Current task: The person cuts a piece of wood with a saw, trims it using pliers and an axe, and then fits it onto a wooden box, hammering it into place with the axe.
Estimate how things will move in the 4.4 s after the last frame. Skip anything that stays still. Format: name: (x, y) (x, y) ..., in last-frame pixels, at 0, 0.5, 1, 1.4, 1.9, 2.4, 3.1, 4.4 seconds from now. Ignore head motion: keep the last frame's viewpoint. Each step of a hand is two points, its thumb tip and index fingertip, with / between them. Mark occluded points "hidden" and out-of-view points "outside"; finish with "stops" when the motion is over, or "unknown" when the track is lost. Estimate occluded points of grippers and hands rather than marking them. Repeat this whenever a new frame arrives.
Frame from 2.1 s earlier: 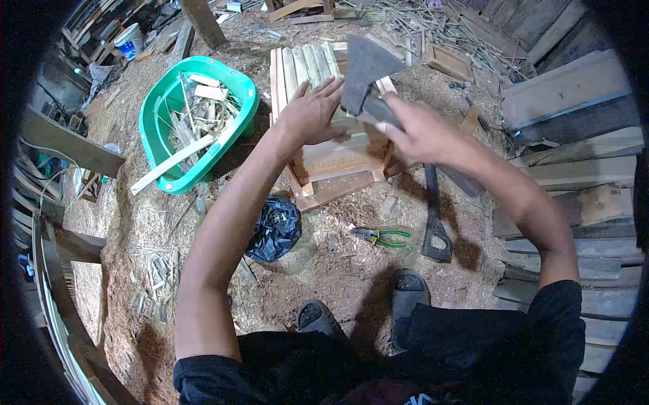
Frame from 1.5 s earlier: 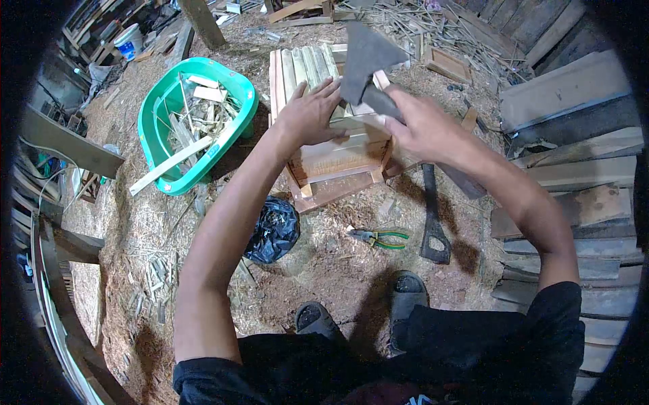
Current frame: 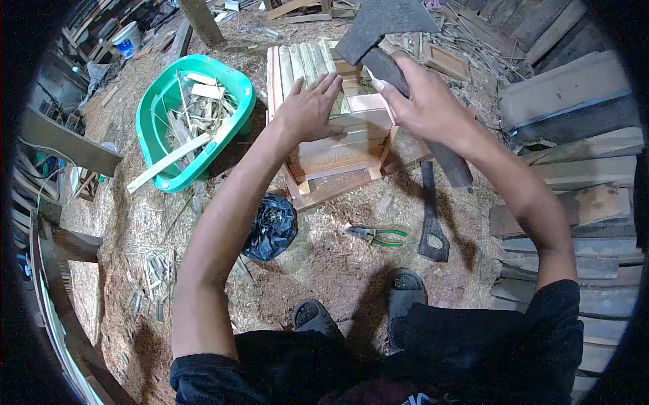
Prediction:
axe with wooden handle: (402, 83) (397, 96) (392, 119) (395, 102) (392, 118) (397, 233) (394, 226) (394, 226)
right hand: (381, 87)/(387, 74) (378, 106)/(385, 93) (377, 117)/(383, 101) (379, 109)/(383, 96) (381, 124)/(384, 112) (392, 244)/(398, 232) (357, 124)/(352, 95) (335, 78)/(341, 82)

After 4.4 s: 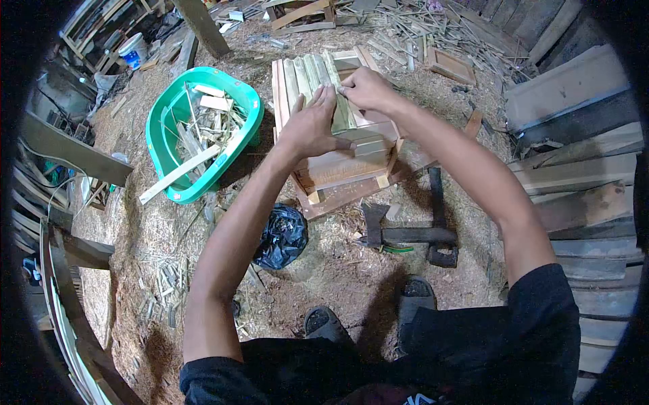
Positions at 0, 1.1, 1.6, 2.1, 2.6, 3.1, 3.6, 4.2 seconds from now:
slatted wooden box: (338, 129) (335, 120) (341, 135) (336, 136) (331, 137) (330, 132) stops
left hand: (351, 149)/(331, 89) (285, 67)/(274, 65) (297, 91)/(280, 97) (322, 74)/(311, 67) (356, 77)/(341, 69) (352, 71)/(334, 65) (361, 104)/(353, 79) (362, 98)/(352, 79)
right hand: (340, 90)/(346, 94) (332, 55)/(332, 54) (332, 67)/(330, 61) (377, 80)/(363, 63) (386, 114)/(384, 114) (380, 99)/(378, 111) (375, 98)/(374, 104) (377, 95)/(371, 81)

